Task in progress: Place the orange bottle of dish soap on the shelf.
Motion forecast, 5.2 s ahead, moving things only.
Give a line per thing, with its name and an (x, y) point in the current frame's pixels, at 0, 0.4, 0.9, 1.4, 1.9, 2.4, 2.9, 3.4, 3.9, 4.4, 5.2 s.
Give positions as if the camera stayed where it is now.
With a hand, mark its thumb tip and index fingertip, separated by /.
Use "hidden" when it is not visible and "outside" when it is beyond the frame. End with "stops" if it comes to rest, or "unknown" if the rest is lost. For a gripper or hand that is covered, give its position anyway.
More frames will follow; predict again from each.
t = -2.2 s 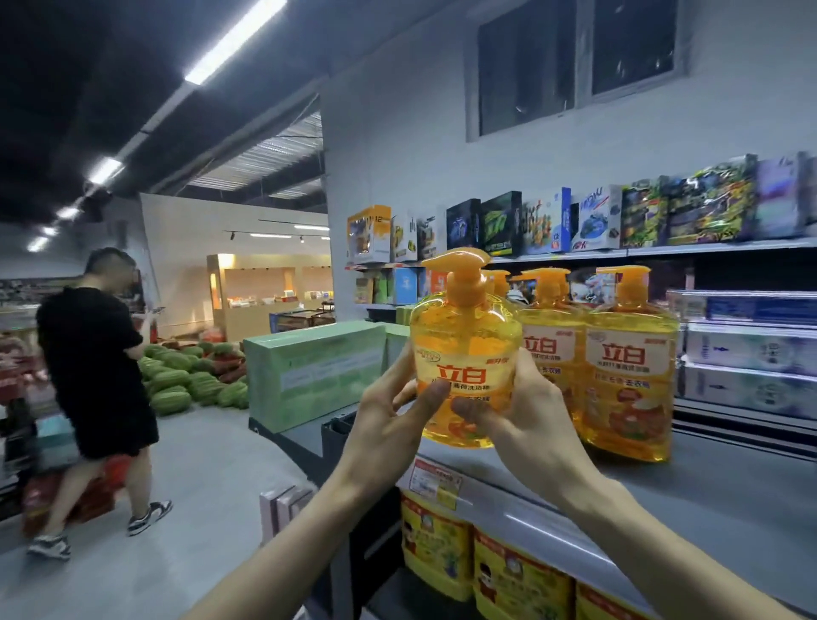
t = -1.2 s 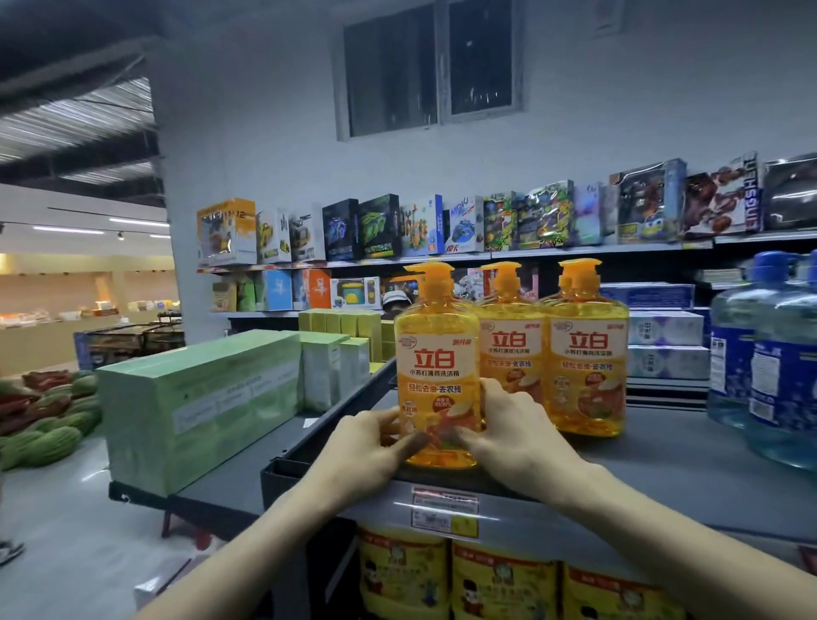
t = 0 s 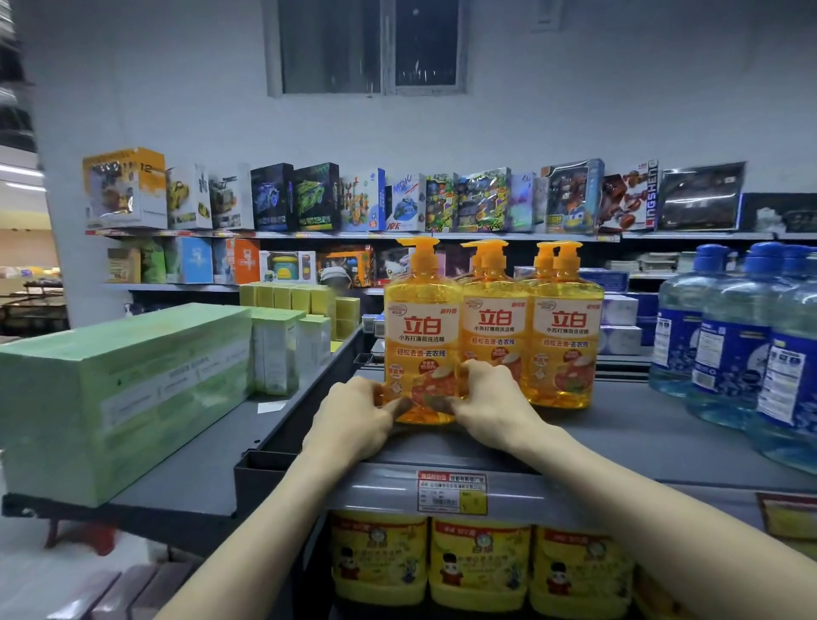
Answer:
left hand: (410, 397)/(397, 403) (411, 397)/(400, 408) (423, 408)/(400, 421) outside/(749, 503) outside outside unknown
right hand: (437, 396)/(445, 380) (431, 399)/(447, 380) (481, 412)/(494, 409) outside/(804, 521) outside outside unknown

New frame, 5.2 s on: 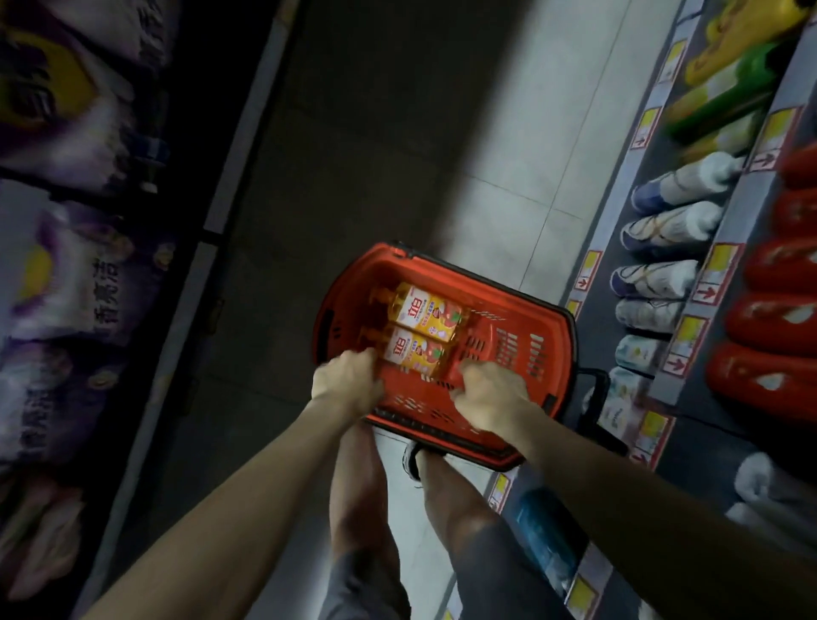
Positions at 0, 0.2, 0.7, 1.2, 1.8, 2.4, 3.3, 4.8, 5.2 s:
orange dish soap pump bottle: (423, 312) (423, 312) (426, 311) (425, 312) (423, 339) (462, 346) hidden hidden hidden
left hand: (376, 373)/(374, 363) (392, 348)/(388, 339) (404, 315)/(393, 299) (411, 318)/(399, 299) (410, 346)/(385, 304) (430, 354)/(385, 287) unknown
right hand: (453, 384)/(461, 378) (456, 366)/(461, 361) (450, 319)/(451, 326) (438, 323)/(439, 325) (440, 354)/(465, 353) (511, 357)/(547, 363) unknown

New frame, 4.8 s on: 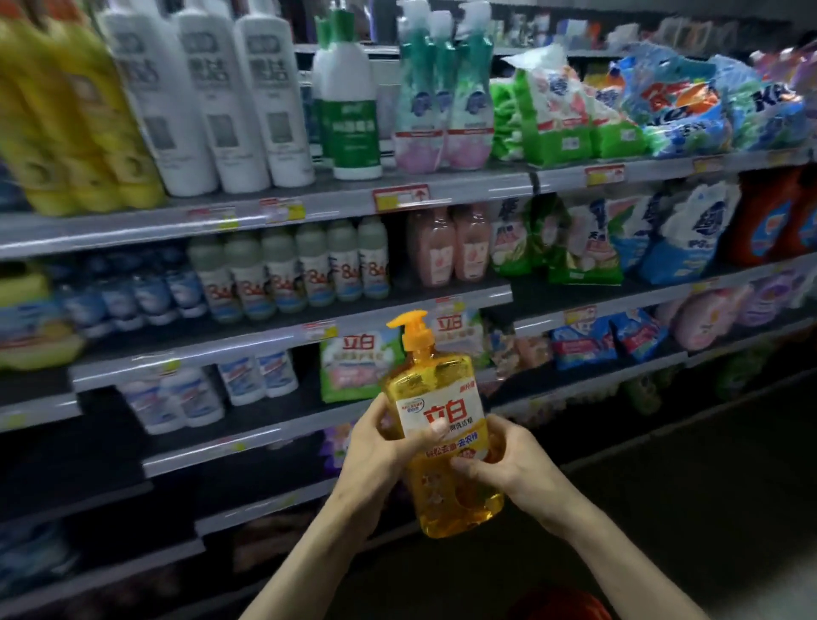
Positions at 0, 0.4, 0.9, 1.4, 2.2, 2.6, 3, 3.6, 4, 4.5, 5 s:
orange dish soap pump bottle: (442, 435) (243, 445) (14, 434) outside outside outside outside outside outside outside outside
left hand: (446, 428)/(427, 394) (225, 441)/(229, 415) outside outside outside outside outside outside outside outside outside
right hand: (446, 461)/(456, 421) (239, 479)/(275, 433) (26, 479)/(54, 422) outside outside outside outside outside outside outside outside

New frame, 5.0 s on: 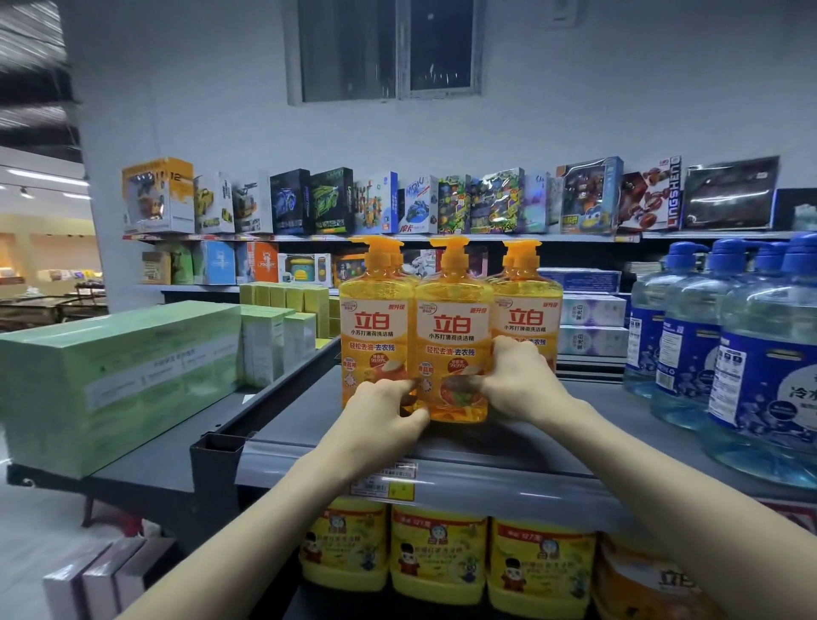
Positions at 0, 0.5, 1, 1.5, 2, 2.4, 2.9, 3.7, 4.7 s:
left hand: (430, 400)/(436, 389) (426, 401)/(435, 388) (446, 414)/(436, 417) outside/(781, 472) outside unknown
right hand: (449, 377)/(465, 347) (458, 384)/(471, 361) (494, 407)/(503, 399) outside outside unknown

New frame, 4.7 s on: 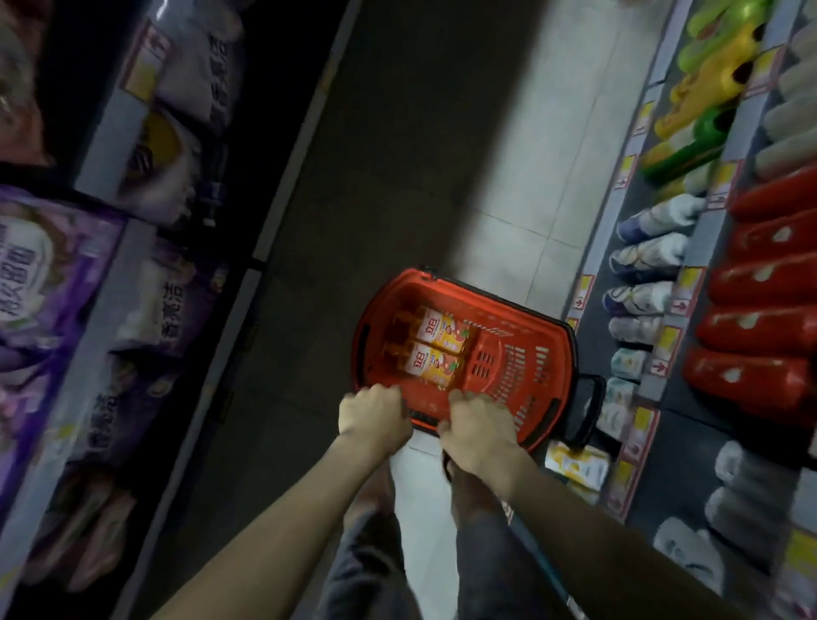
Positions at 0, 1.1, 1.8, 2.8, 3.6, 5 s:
orange dish soap pump bottle: (428, 364) (430, 359) (428, 360) (483, 368) (706, 538) hidden
left hand: (399, 406)/(395, 400) (422, 350)/(413, 345) (413, 353)/(417, 356) (456, 369)/(425, 329) (521, 480)/(394, 365) unknown
right hand: (442, 418)/(452, 409) (442, 373)/(447, 373) (436, 368)/(438, 374) (503, 383)/(538, 364) (805, 568)/(795, 350) unknown

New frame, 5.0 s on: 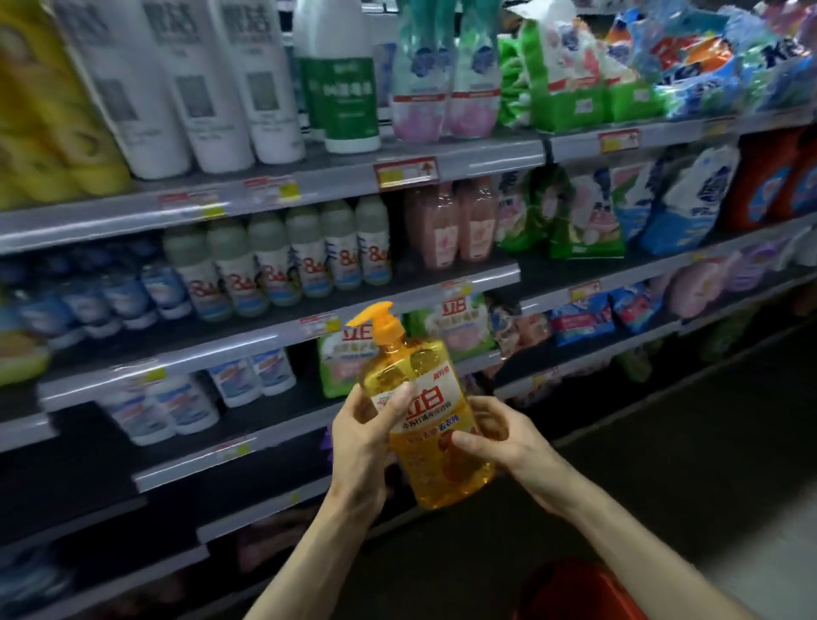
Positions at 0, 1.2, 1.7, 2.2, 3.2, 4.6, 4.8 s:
orange dish soap pump bottle: (425, 415) outside outside hidden outside outside outside
left hand: (412, 394)/(404, 377) outside unknown
right hand: (450, 439)/(456, 400) outside outside unknown

